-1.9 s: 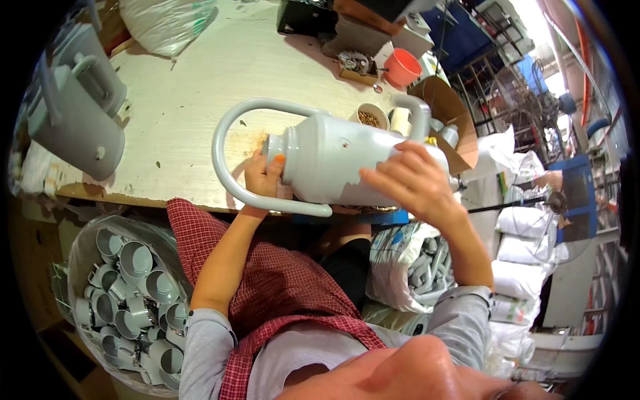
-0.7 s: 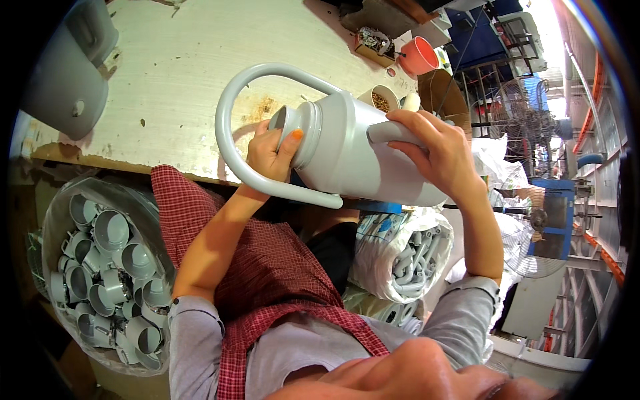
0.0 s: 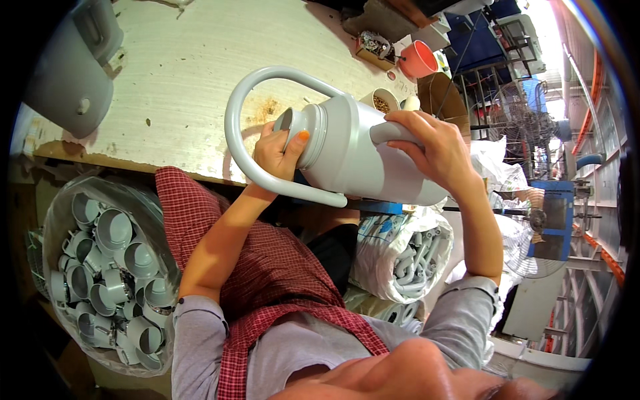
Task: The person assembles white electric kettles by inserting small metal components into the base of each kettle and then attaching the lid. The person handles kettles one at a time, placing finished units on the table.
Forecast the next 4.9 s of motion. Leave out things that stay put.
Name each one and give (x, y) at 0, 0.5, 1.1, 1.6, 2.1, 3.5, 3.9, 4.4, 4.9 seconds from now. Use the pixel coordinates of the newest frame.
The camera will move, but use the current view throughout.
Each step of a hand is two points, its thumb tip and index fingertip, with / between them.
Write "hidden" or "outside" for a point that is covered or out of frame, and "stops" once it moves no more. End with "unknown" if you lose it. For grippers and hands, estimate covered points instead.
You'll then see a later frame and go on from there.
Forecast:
grey plastic kettle body with carry loop: (365, 156) (375, 156) (238, 152) (188, 164) (179, 157) (226, 172) (300, 154) (276, 153) (296, 158)
grey plastic side handle: (404, 132) (417, 116) (204, 60) (117, 95) (86, 96) (172, 92) (280, 80) (270, 80) (306, 90)
left hand: (304, 136)/(300, 145) (293, 132)/(294, 128) (93, 208)/(115, 177) (82, 251)/(92, 219) (83, 259)/(90, 222) (100, 236)/(114, 207) (133, 176)/(157, 157) (137, 168)/(162, 166) (141, 153)/(167, 158)
right hand: (396, 142)/(394, 119) (378, 136)/(404, 111) (379, 175)/(382, 170) (380, 165)/(379, 161) (360, 127)/(362, 127) (375, 137)/(384, 126) (391, 171)/(400, 157) (405, 155)/(425, 127) (385, 121)/(377, 91)

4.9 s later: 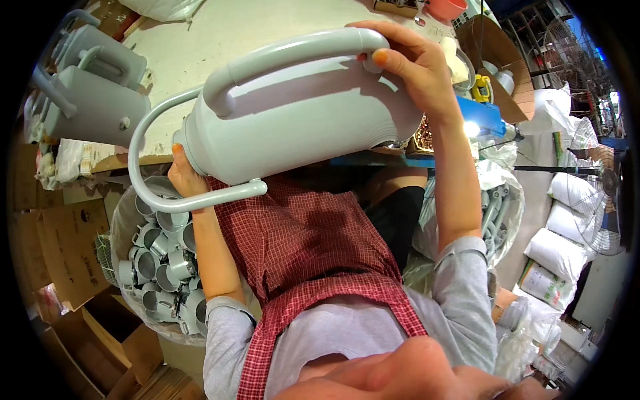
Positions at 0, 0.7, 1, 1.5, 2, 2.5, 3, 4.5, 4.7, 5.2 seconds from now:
grey plastic kettle body with carry loop: (300, 118) (286, 125) (271, 116) (250, 97) (241, 154) (255, 172) (276, 188) (263, 227) (250, 252) (195, 58)
grey plastic side handle: (290, 52) (256, 56) (235, 47) (207, 30) (184, 113) (201, 133) (218, 142) (225, 157) (307, 266) (251, 60)
round grey base cap: hidden hidden hidden hidden hidden hidden (443, 179) (386, 158) (356, 203) (234, 128)
left hand: (171, 146)/(199, 146) (164, 155)/(179, 148) (167, 148)/(177, 139) (171, 155)/(176, 142) (139, 230)/(150, 205) (153, 228)/(167, 203) (171, 229)/(186, 203) (149, 276)/(168, 270) (159, 322)/(159, 296) (111, 175)/(108, 160)
right hand: (371, 55)/(353, 29) (349, 66)/(340, 33) (328, 63)/(324, 35) (470, 285)/(476, 288) (455, 315)/(452, 315) (438, 305)/(439, 302) (461, 239)/(489, 195) (383, 197)/(367, 181) (338, 184)/(330, 182) (235, 66)/(245, 60)

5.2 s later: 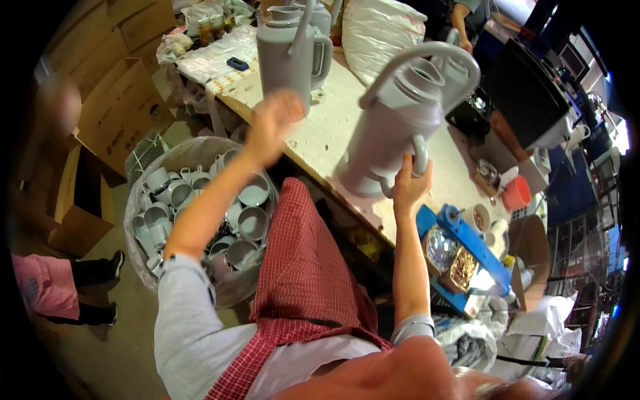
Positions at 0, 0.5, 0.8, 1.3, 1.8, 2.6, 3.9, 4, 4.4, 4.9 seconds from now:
grey plastic kettle body with carry loop: (392, 130) (358, 66) stops
grey plastic side handle: (418, 160) (338, 57) stops
round grey base cap: (358, 184) (349, 96) stops
grey plastic kettle body with carry loop: (453, 82) (453, 82) (433, 111) (380, 254) (362, 276) (341, 263) (343, 259) (343, 259) (341, 263) (315, 260)
left hand: (301, 124)/(301, 114) (315, 217)/(316, 214) (322, 210)/(320, 195) (308, 160)/(327, 157) (374, 212)/(382, 202) (306, 197)/(311, 190) (299, 203)/(302, 193) (300, 203)/(302, 193) (293, 207)/(297, 195) (235, 213)/(250, 205)
right hand: (406, 155)/(410, 156) (375, 69)/(395, 55) (447, 69)/(456, 68) (440, 162)/(428, 152) (446, 260)/(449, 253) (457, 271)/(458, 269) (457, 209)/(458, 206) (456, 210)/(457, 207) (454, 209)/(456, 208) (440, 252)/(447, 246)

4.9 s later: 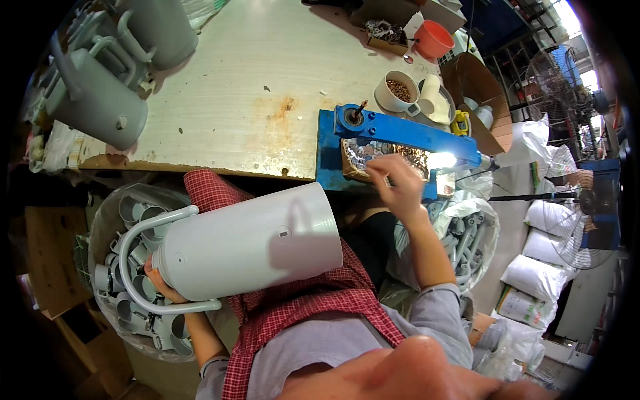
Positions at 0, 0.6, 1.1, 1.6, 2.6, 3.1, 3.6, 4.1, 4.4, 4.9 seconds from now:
grey plastic kettle body with carry loop: (250, 243) (251, 238) (255, 234) (232, 160) (381, 130) (382, 130) (359, 133) (347, 122) (351, 121) (378, 128)
grey plastic side handle: hidden hidden hidden hidden hidden hidden hidden (460, 227) (493, 228) (414, 100)
left hand: (152, 270)/(158, 248) (154, 260)/(170, 244) (155, 258)/(170, 241) (129, 214)/(145, 194) (283, 120)/(301, 126) (281, 120)/(300, 128) (244, 118)/(258, 118) (236, 105)/(252, 105) (243, 110)/(259, 115) (312, 131)/(311, 129)
right hand: (371, 162)/(375, 153) (384, 141)/(383, 135) (379, 111)/(375, 101) (386, 131)/(390, 107) (452, 179)/(452, 168) (454, 180)/(454, 169) (434, 189)/(442, 182) (461, 226)/(465, 220) (493, 220)/(502, 217) (409, 116)/(411, 87)

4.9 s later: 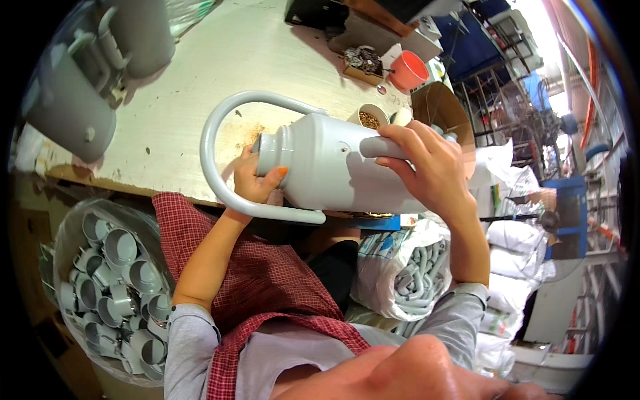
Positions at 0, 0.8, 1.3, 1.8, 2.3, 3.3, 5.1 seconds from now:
grey plastic kettle body with carry loop: (350, 167) (344, 166) (341, 166) (353, 167) (237, 157) (169, 270) (185, 193)
grey plastic side handle: (392, 147) (367, 142) (366, 145) (382, 131) (204, 72) (102, 213) (103, 137)
left hand: (284, 168)/(282, 163) (302, 173)/(287, 160) (304, 174)/(289, 159) (273, 142)/(275, 145) (106, 190)/(127, 170) (110, 322)/(125, 298) (87, 266)/(96, 238)
right hand: (385, 162)/(391, 135) (364, 156)/(362, 130) (363, 159)/(362, 132) (347, 150)/(360, 124) (395, 211)/(397, 206) (355, 137)/(362, 137) (363, 188)/(363, 180)

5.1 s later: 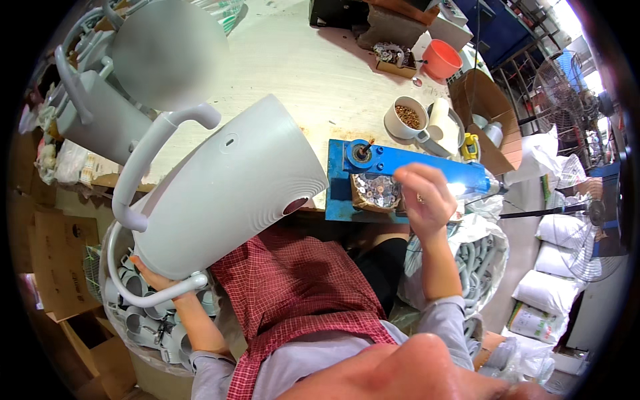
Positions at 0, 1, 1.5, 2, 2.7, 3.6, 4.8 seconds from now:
grey plastic kettle body with carry loop: (230, 195) (298, 176) (315, 172) (303, 177) (301, 177) (248, 139) (293, 242)
grey plastic side handle: (148, 148) (278, 124) (286, 116) (291, 108) (300, 113) (220, 68) (255, 171)
left hand: (133, 260)/(144, 236) (160, 197)/(189, 190) (184, 181)/(209, 179) (175, 183)/(199, 186) (173, 181)/(195, 179) (168, 172)/(171, 160) (187, 243)/(207, 233)
right hand: (398, 181)/(395, 173) (404, 187)/(414, 163) (407, 182)/(416, 159) (367, 118)/(365, 82) (373, 145)/(373, 112) (455, 224)/(472, 209) (398, 319)/(432, 285)

